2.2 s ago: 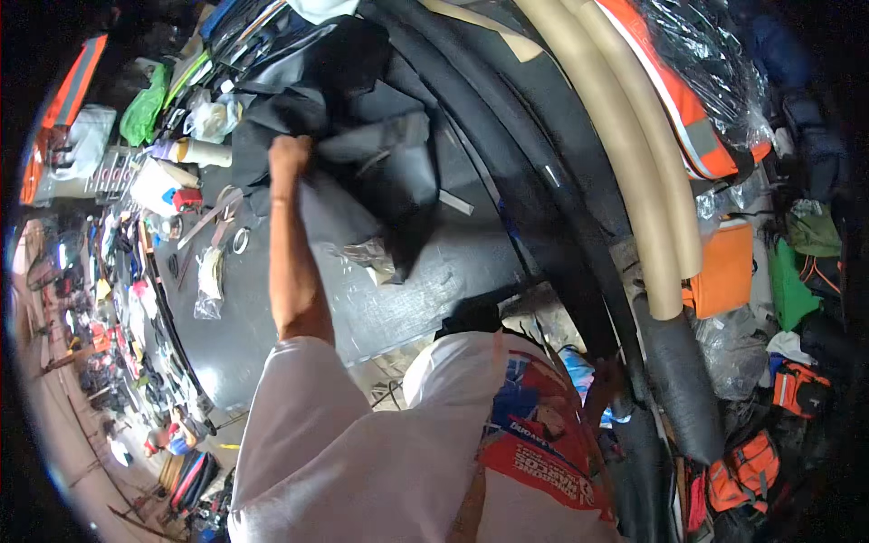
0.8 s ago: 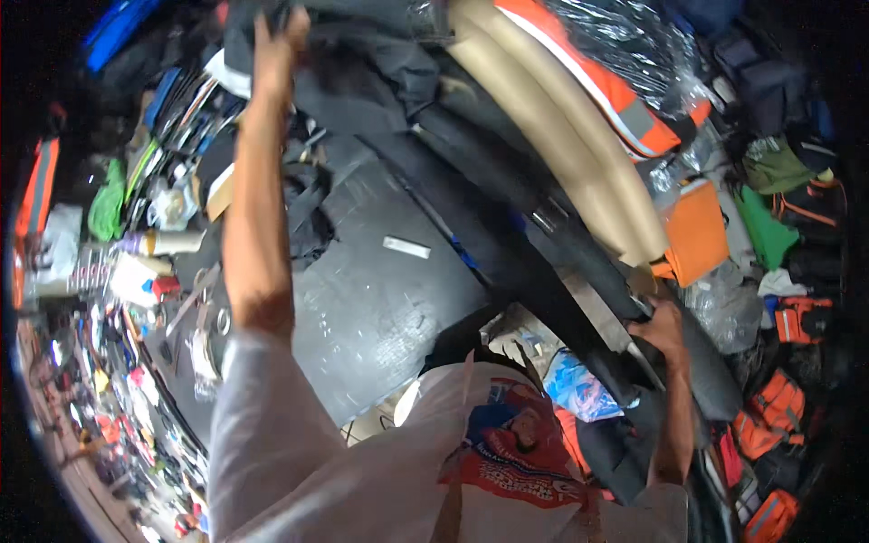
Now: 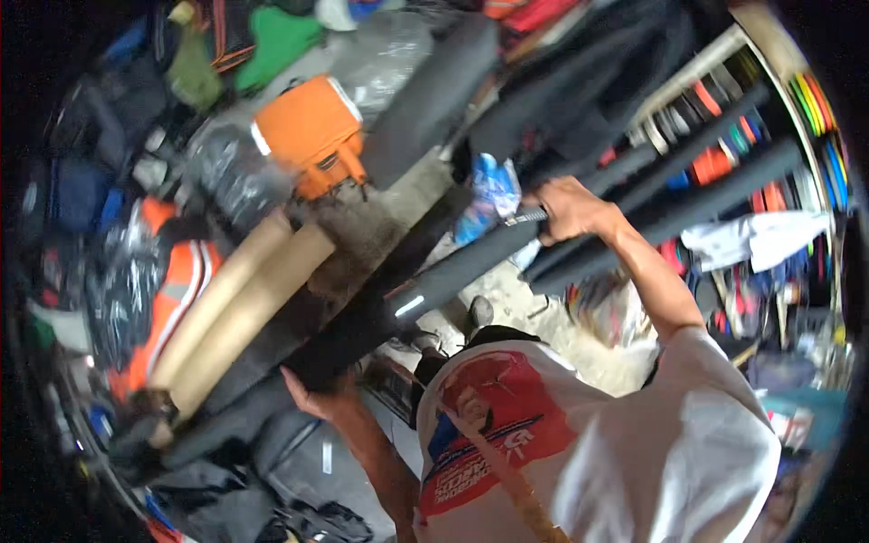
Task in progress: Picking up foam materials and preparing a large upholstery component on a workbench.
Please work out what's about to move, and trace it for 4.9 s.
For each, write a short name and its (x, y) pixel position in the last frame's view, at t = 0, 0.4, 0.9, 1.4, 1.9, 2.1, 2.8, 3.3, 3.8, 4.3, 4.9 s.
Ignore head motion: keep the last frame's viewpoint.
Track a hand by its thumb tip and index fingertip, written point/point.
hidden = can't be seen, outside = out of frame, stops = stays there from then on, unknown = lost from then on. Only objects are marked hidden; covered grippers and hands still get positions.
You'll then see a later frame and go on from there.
long black material roll with tape band: (414, 299) (434, 258) (583, 191) (681, 153) (735, 320) (744, 365) (672, 433) (666, 439) (659, 461) (672, 507) (657, 532)
slim black material roll: (665, 170) (665, 170) (665, 170) (665, 170) (665, 170) (665, 170) (704, 142) (703, 139) (693, 141) (686, 176) (688, 173)
small metal cutter: (527, 217) (566, 216) (597, 358) (547, 451) (764, 344) hidden hidden hidden hidden hidden hidden
left hand: (288, 363)/(296, 341) (292, 339)/(304, 304) (618, 174)/(613, 133) (680, 244)/(686, 219) (704, 345)/(706, 331) (701, 361)/(710, 346) (702, 170)/(695, 150) (693, 157)/(688, 138) (674, 147)/(684, 152) (685, 163)/(678, 140) (630, 303)/(626, 298)
right hand: (550, 240)/(533, 215) (571, 232)/(573, 206) (596, 364)/(596, 367) (544, 447)/(558, 453) (732, 349)/(754, 340) (746, 336)/(758, 335) (693, 382)/(695, 394) (696, 392)/(690, 404) (698, 424)/(694, 433) (736, 483)/(734, 489) (716, 518)/(713, 525)

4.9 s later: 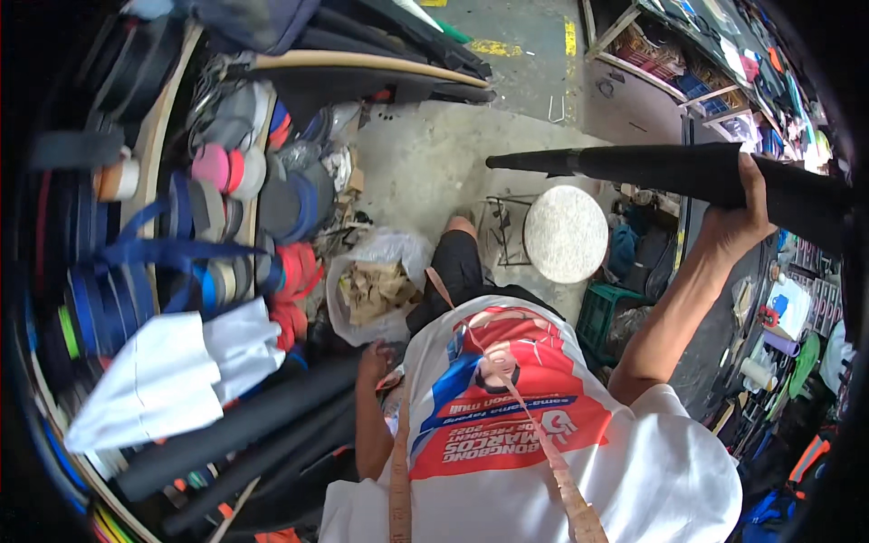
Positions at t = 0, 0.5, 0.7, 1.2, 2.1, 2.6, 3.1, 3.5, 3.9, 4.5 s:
long black material roll with tape band: (706, 172) (711, 62) (710, 40) outside outside outside outside outside outside outside
left hand: (389, 350)/(384, 339) (391, 149)/(386, 141) (414, 86)/(408, 83) (471, 82)/(462, 83) outside outside outside outside outside outside
right hand: (749, 159)/(761, 154) (741, 50)/(755, 55) (745, 34)/(756, 38) unknown

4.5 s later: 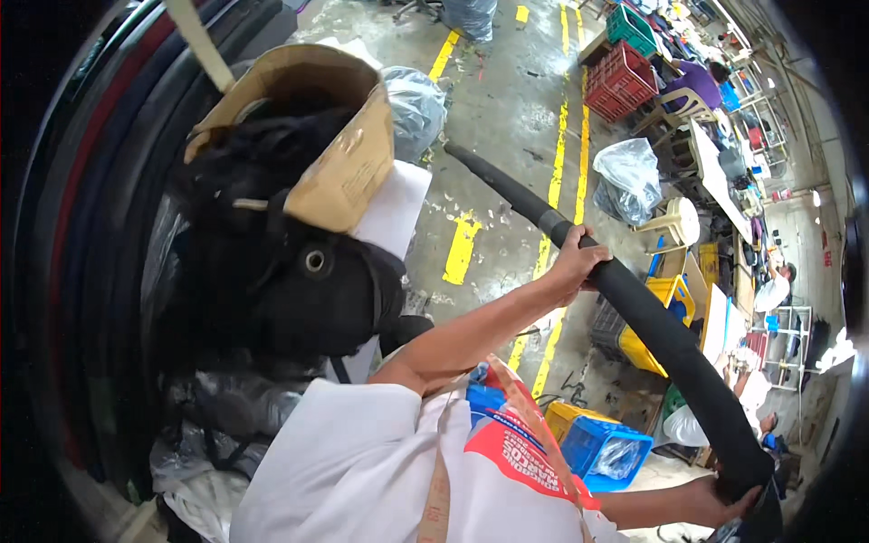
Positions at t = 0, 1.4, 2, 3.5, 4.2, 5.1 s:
long black material roll with tape band: (638, 305) outside outside outside outside hidden
left hand: (608, 253)/(594, 236) outside outside outside outside outside
right hand: (746, 473)/(760, 480) (607, 63)/(606, 66) (507, 15)/(508, 16) outside outside outside

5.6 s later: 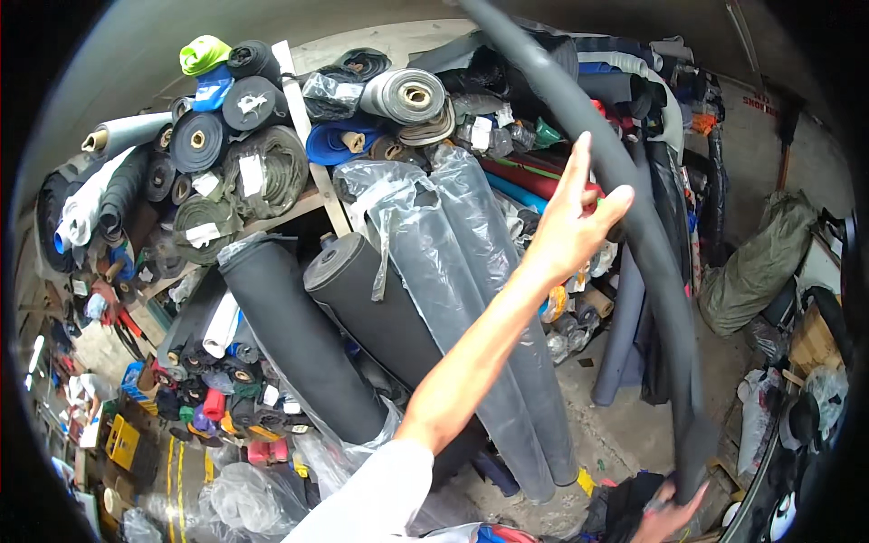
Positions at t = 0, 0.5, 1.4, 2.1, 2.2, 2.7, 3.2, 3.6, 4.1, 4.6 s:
long black material roll with tape band: (631, 197) (530, 56) hidden hidden hidden hidden hidden hidden hidden hidden
small metal cutter: hidden (644, 21) (435, 484) outside outside outside outside (189, 525) (146, 494) (186, 504)
left hand: (627, 216)/(578, 149) (409, 531)/(395, 512) outside outside outside outside unknown
right hand: (682, 486)/(700, 474) (579, 41)/(609, 27) (437, 493)/(446, 465) outside outside/(375, 542) (275, 538)/(281, 536) outside outside (145, 495)/(153, 498) (183, 504)/(188, 506)

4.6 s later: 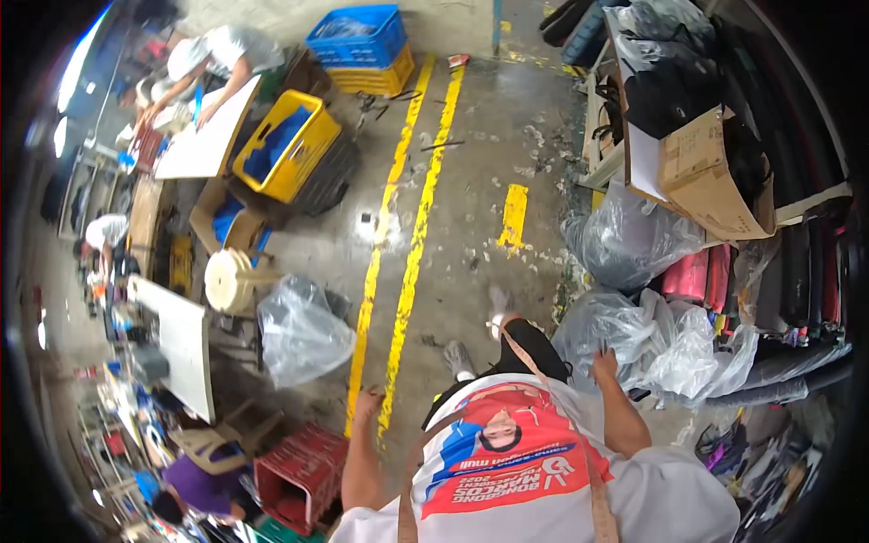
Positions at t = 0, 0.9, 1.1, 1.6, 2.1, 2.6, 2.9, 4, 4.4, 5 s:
small metal cutter: (603, 348) (585, 134) hidden hidden hidden (595, 10) (586, 3) hidden hidden hidden
left hand: (386, 392)/(378, 385) outside outside outside outside outside outside outside outside outside
right hand: (598, 348)/(604, 350) (581, 139)/(585, 147) (586, 146)/(588, 155) (596, 133)/(600, 139) (593, 25)/(595, 28) (592, 9)/(595, 13) (584, 2)/(588, 5) outside outside outside

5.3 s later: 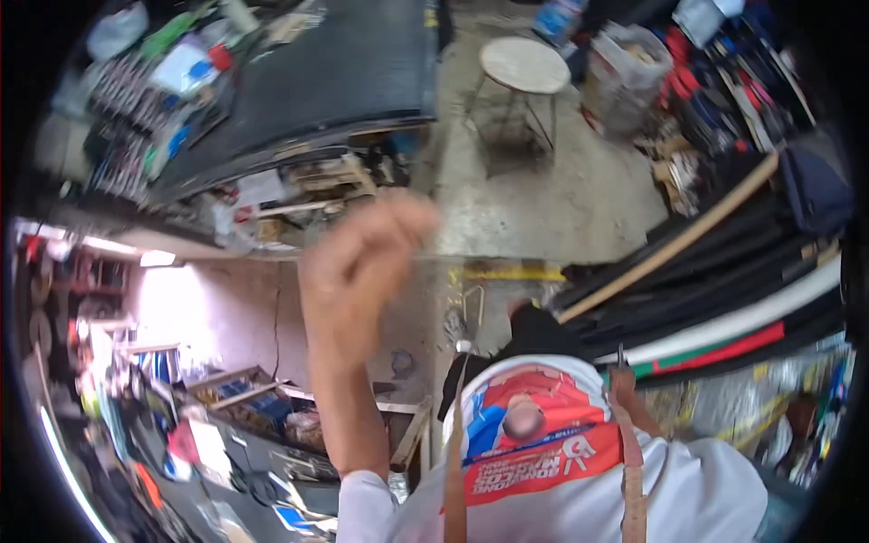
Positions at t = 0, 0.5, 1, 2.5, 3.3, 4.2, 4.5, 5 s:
round white stool: (524, 65) (524, 65) (504, 86) (562, 35) stops
white tape roll: hidden hidden hidden (295, 11) (289, 11) (182, 108) hidden hidden
small metal cutter: (621, 356) (602, 156) (553, 99) hidden hidden hidden hidden (579, 37)
left hand: (425, 243)/(437, 214) (433, 89)/(414, 65) (421, 96)/(407, 76) (316, 39)/(301, 43) (299, 16)/(295, 11) (187, 109)/(185, 114) (229, 67)/(207, 71) (272, 62)/(264, 62)
right hand: (609, 369)/(613, 375) (595, 154)/(598, 163) (547, 97)/(546, 107) (628, 85)/(630, 99) (544, 23)/(551, 33) (494, 25)/(499, 33) (551, 20)/(558, 29) (562, 33)/(571, 45)

